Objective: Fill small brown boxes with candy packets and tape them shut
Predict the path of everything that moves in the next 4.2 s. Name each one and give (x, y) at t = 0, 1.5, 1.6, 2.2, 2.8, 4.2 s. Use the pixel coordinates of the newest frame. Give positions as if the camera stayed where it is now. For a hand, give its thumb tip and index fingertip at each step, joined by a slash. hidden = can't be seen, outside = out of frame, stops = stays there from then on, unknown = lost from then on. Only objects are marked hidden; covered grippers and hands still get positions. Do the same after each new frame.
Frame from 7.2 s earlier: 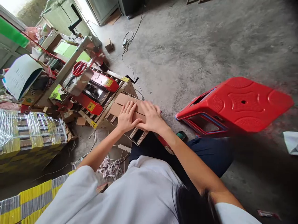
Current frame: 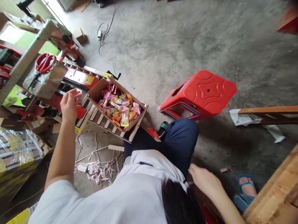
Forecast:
small brown cardboard box: (116, 107) (116, 106) (115, 110) (112, 108) (100, 101) (83, 96)
left hand: (72, 92)/(78, 91) (114, 102)/(115, 98) (115, 103)/(117, 102) (141, 122)/(130, 102) (117, 111)/(112, 96) (97, 105)/(96, 96)
right hand: (183, 157)/(184, 158) (122, 112)/(111, 107) (117, 103)/(110, 91) (127, 120)/(122, 104) (157, 125)/(154, 120) (131, 101)/(129, 93)

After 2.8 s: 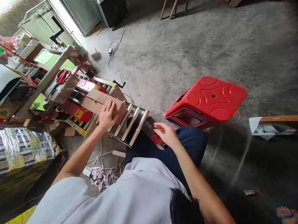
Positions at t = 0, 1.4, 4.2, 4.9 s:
small brown cardboard box: (103, 106) (90, 102) hidden hidden
left hand: (118, 115)/(114, 102) (101, 110)/(100, 102) (99, 116)/(102, 117) (90, 113)/(94, 109)
right hand: (154, 128)/(153, 124) (130, 106)/(129, 99) (133, 119)/(137, 125) (115, 121)/(108, 114)

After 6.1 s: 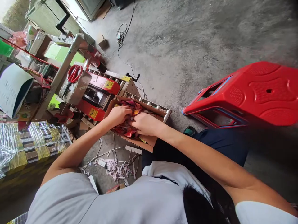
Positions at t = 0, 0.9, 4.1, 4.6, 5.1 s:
small brown cardboard box: hidden hidden hidden (275, 187) (127, 116)
left hand: (128, 115)/(129, 115) (123, 107)/(123, 115) unknown
right hand: (135, 132)/(134, 126) (131, 121)/(126, 122) unknown

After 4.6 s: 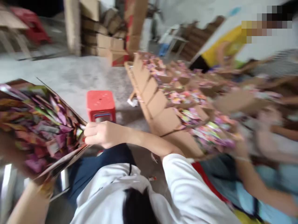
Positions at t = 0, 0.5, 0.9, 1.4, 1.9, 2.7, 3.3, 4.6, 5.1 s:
small brown cardboard box: (40, 131) outside outside outside (6, 177) (3, 183) outside outside hidden
right hand: (91, 138)/(93, 144) (33, 163)/(27, 168) outside outside outside (7, 201)/outside (10, 179)/outside (29, 178)/(7, 173) (93, 137)/(91, 134)

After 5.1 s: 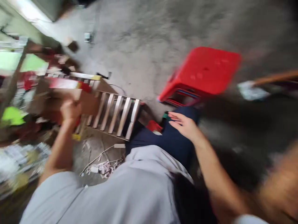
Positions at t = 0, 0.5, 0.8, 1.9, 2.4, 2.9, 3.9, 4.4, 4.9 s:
small brown cardboard box: hidden hidden hidden hidden (98, 118) (97, 113) (105, 112) (107, 109) (99, 113)

